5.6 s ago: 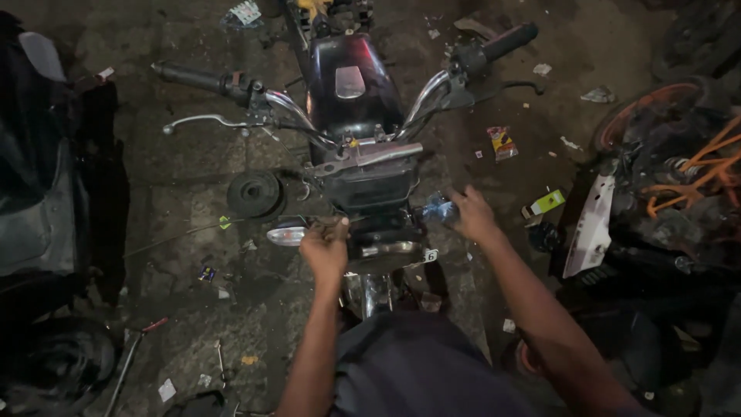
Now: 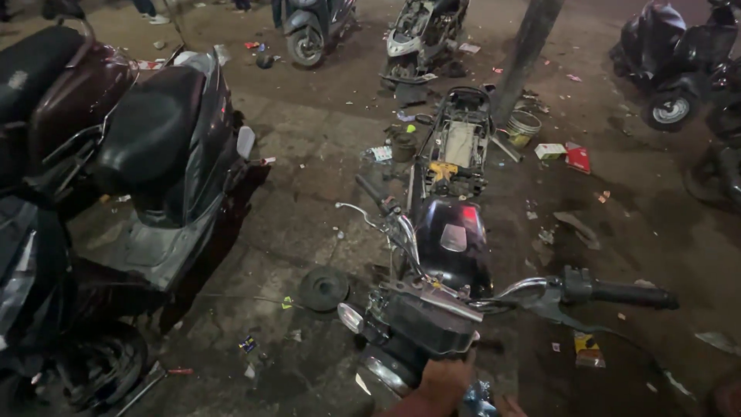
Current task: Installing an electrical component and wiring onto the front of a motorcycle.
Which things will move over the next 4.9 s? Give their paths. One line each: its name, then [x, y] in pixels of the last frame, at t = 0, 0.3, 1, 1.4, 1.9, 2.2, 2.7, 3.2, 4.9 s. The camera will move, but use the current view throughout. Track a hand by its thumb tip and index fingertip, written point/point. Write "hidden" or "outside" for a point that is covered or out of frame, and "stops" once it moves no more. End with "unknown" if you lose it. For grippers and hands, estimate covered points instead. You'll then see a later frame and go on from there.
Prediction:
turn signal in blue plastic wrap: hidden [489, 402] [475, 400] [474, 401] [474, 395] [460, 409] [448, 392] hidden outside
motorcycle handlebar and headlight assembly: [428, 319] [438, 316] [433, 302] [427, 299] [434, 301] [432, 298] [426, 288] stops
left hand: [469, 364]/[471, 343] [470, 369]/[482, 346] [420, 357]/[422, 348] [464, 391]/[457, 375] [472, 382]/[440, 351] [458, 375]/[426, 353] [453, 366]/[431, 356] [441, 382]/[420, 361] outside/[475, 408]

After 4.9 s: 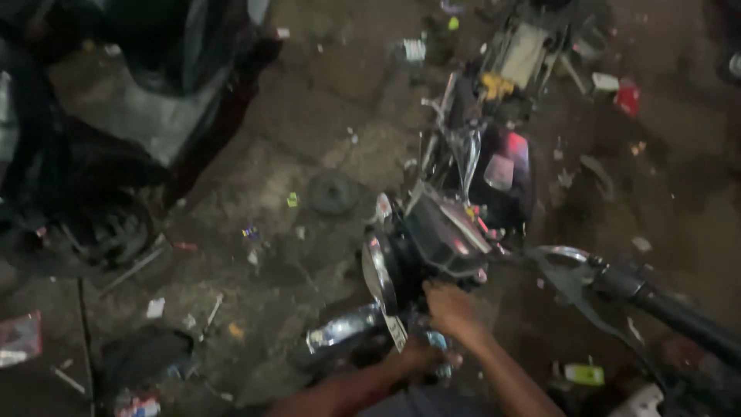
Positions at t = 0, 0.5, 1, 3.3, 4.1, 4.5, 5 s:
turn signal in blue plastic wrap: [435, 350] hidden hidden hidden [443, 337] [436, 327] [435, 324]
motorcycle handlebar and headlight assembly: [446, 235] [443, 234] [463, 244] stops
right hand: [430, 309]/[430, 287] [415, 311]/[423, 285] [409, 311]/[419, 285] [428, 290]/[436, 298] [432, 295]/[443, 300] [429, 289]/[436, 294] [421, 291]/[434, 286]

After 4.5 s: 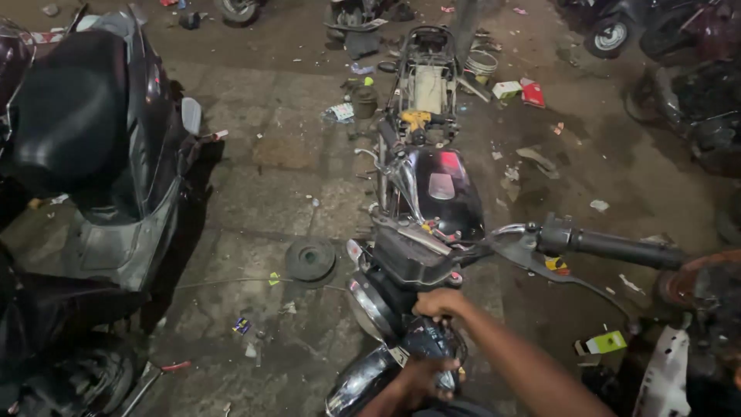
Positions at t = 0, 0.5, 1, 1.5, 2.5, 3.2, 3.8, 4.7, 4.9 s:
left hand: [453, 362]/[457, 360] [455, 359]/[450, 349] [456, 358]/[451, 348] [452, 360]/[449, 353] [449, 361]/[449, 358] [451, 361]/[450, 356] [449, 360]/[436, 348] [451, 363]/[449, 355] [449, 361]/[446, 354]

